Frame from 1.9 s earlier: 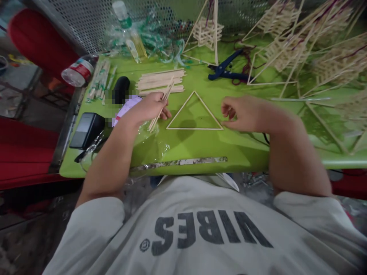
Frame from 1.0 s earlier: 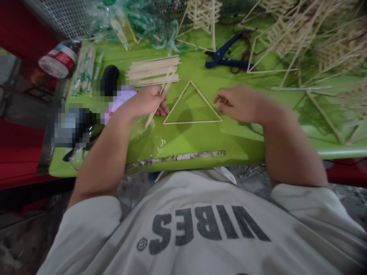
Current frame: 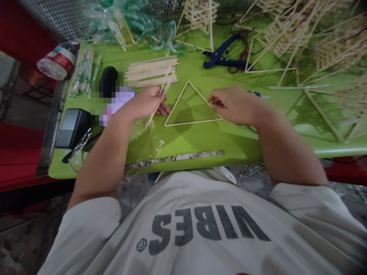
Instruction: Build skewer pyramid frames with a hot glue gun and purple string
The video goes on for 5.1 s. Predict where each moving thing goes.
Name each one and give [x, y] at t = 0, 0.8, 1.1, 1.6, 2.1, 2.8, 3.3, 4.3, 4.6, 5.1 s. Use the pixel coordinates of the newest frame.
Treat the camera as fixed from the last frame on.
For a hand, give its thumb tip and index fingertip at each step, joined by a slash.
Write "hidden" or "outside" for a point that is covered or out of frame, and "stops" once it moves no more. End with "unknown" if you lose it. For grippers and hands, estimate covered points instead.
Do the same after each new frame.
wooden skewer: [159, 96] [159, 96] [159, 96] [150, 75] [166, 98] [189, 73] [182, 74] [184, 77] stops
wooden skewer: [161, 99] [161, 98] [162, 98] [155, 78] [172, 100] [195, 71] [199, 78] [195, 84] stops
wooden skewer: [162, 99] [162, 99] [163, 99] [157, 80] [176, 103] [201, 72] [204, 77] [200, 82] stops
left hand: [167, 95]/[164, 100] [168, 96]/[164, 100] [167, 95]/[164, 101] [160, 74]/[160, 82] [172, 79]/[175, 89] [186, 98]/[182, 98] [183, 96]/[177, 100] [184, 101]/[177, 103] stops
right hand: [212, 106]/[208, 106] [211, 106]/[210, 110] [211, 107]/[210, 109] [208, 99]/[200, 94] [168, 120]/[163, 121] [176, 84]/[184, 84] [181, 86]/[191, 86] [180, 91]/[193, 93] [181, 89]/[191, 92] [179, 93]/[193, 93]

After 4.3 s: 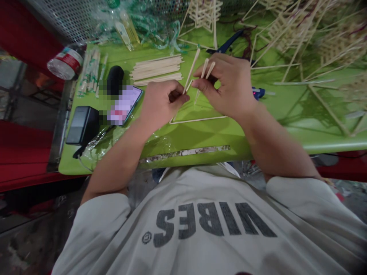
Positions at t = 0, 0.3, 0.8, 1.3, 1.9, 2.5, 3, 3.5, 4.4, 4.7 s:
wooden skewer: [190, 73] [191, 74] [190, 75] [189, 75] [190, 76] [191, 80] [191, 81] [190, 79] [190, 91] [192, 91]
wooden skewer: [201, 79] [201, 80] [201, 80] [202, 78] [205, 61] [215, 56] [205, 73] [207, 82] stops
wooden skewer: [207, 77] [207, 77] [207, 77] [208, 75] [210, 59] [220, 54] [209, 72] [210, 66] stops
blue hot glue gun: [257, 93] [257, 93] [257, 93] [257, 93] [257, 93] [257, 93] [257, 93] [251, 93] [271, 28] [263, 47]
left hand: [190, 97]/[183, 99] [191, 98]/[183, 100] [191, 99]/[182, 100] [191, 99]/[183, 95] [191, 97]/[187, 77] [191, 96]/[189, 77] [187, 97]/[190, 76] [184, 97]/[190, 78] [186, 101]/[190, 94] [186, 101]/[192, 92]
right hand: [189, 85]/[200, 88] [189, 83]/[198, 87] [188, 87]/[200, 88] [190, 82]/[198, 86] [200, 64]/[199, 62] [212, 59]/[211, 59] [223, 86]/[205, 65] [242, 106]/[261, 108] [249, 76]/[240, 80] [249, 81]/[243, 84]

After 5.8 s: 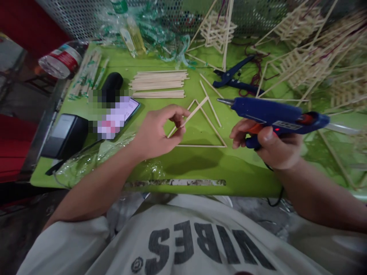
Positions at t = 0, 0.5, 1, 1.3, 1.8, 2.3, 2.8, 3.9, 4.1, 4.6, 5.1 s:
wooden skewer: [210, 104] [210, 104] [210, 104] [210, 104] [210, 104] [210, 104] [210, 104] [210, 104] [210, 104] [236, 77] [240, 82]
blue hot glue gun: [274, 117] [273, 121] [274, 118] [274, 116] [274, 116] [274, 116] [267, 112] [291, 143] [296, 149] stops
left hand: [181, 127]/[189, 120] [183, 129]/[190, 124] [184, 128]/[188, 128] [184, 129]/[188, 129] [185, 129]/[188, 129] [183, 129]/[188, 129] [184, 129]/[187, 130] [183, 126]/[188, 121] [182, 123]/[187, 117] [181, 124]/[186, 119] [182, 124]/[184, 120]
right hand: [258, 131]/[241, 130] [262, 135]/[242, 135] [265, 131]/[248, 136] [265, 130]/[248, 136] [266, 130]/[250, 139] [264, 130]/[252, 142] [256, 122]/[243, 130] [244, 129]/[253, 133] [218, 119]/[224, 122] [246, 103]/[249, 111] [239, 75]/[244, 79]

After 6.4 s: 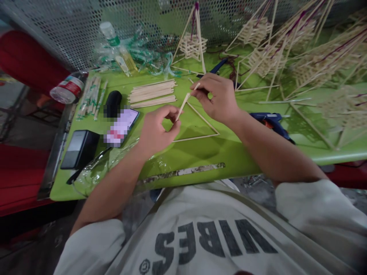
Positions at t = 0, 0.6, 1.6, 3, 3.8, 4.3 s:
wooden skewer: [194, 90] [191, 97] [191, 97] [187, 95] stops
wooden skewer: [192, 82] [192, 82] [192, 82] [238, 93] [215, 101] [210, 102]
right hand: [191, 90]/[188, 93] [189, 97]/[185, 98] [186, 98]/[187, 97] [279, 46]/[250, 64] [205, 97]/[218, 104] [199, 105]/[214, 106]

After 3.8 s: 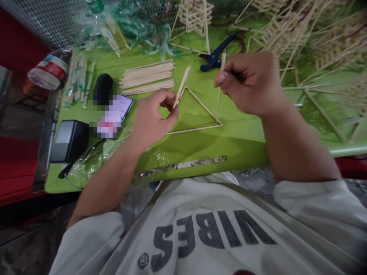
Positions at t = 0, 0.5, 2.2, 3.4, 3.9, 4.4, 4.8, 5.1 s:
wooden skewer: [221, 86] [214, 87] [207, 98] stops
clear plastic wrapper: [102, 158] [102, 158] [102, 158] [117, 162] [103, 162] [117, 156] [116, 158] [123, 157]
left hand: [176, 108]/[176, 106] [176, 107]/[175, 106] [179, 107]/[176, 89] unknown
right hand: [209, 78]/[223, 89] [201, 90]/[219, 92] [208, 85]/[208, 76] [160, 184]/[145, 161] [140, 181]/[126, 159] [151, 176]/[145, 168] [161, 178]/[159, 173] [163, 187]/[163, 181]

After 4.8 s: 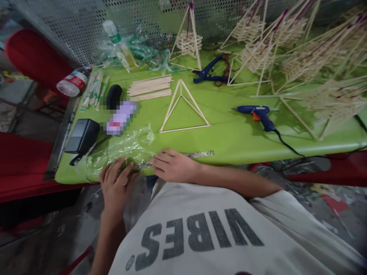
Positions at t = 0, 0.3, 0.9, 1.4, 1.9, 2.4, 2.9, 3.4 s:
wooden skewer: [171, 105] [171, 105] [171, 105] [171, 105] [172, 112] [175, 113] stops
wooden skewer: [195, 102] [195, 102] [195, 102] [195, 102] [191, 111] [196, 111] stops
clear plastic wrapper: [119, 152] [126, 151] [124, 139] stops
left hand: [134, 173]/[134, 164] [142, 166]/[142, 156] [144, 161]/[140, 137] [166, 134]/[162, 120] [164, 136]/[164, 129] [164, 136]/[163, 130] [164, 134]/[162, 133] [164, 135]/[162, 134]
right hand: [157, 170]/[156, 166] [159, 178]/[159, 174] [219, 121]/[216, 120] [213, 128]/[207, 121] [212, 129]/[207, 125] [211, 129]/[207, 126] stops

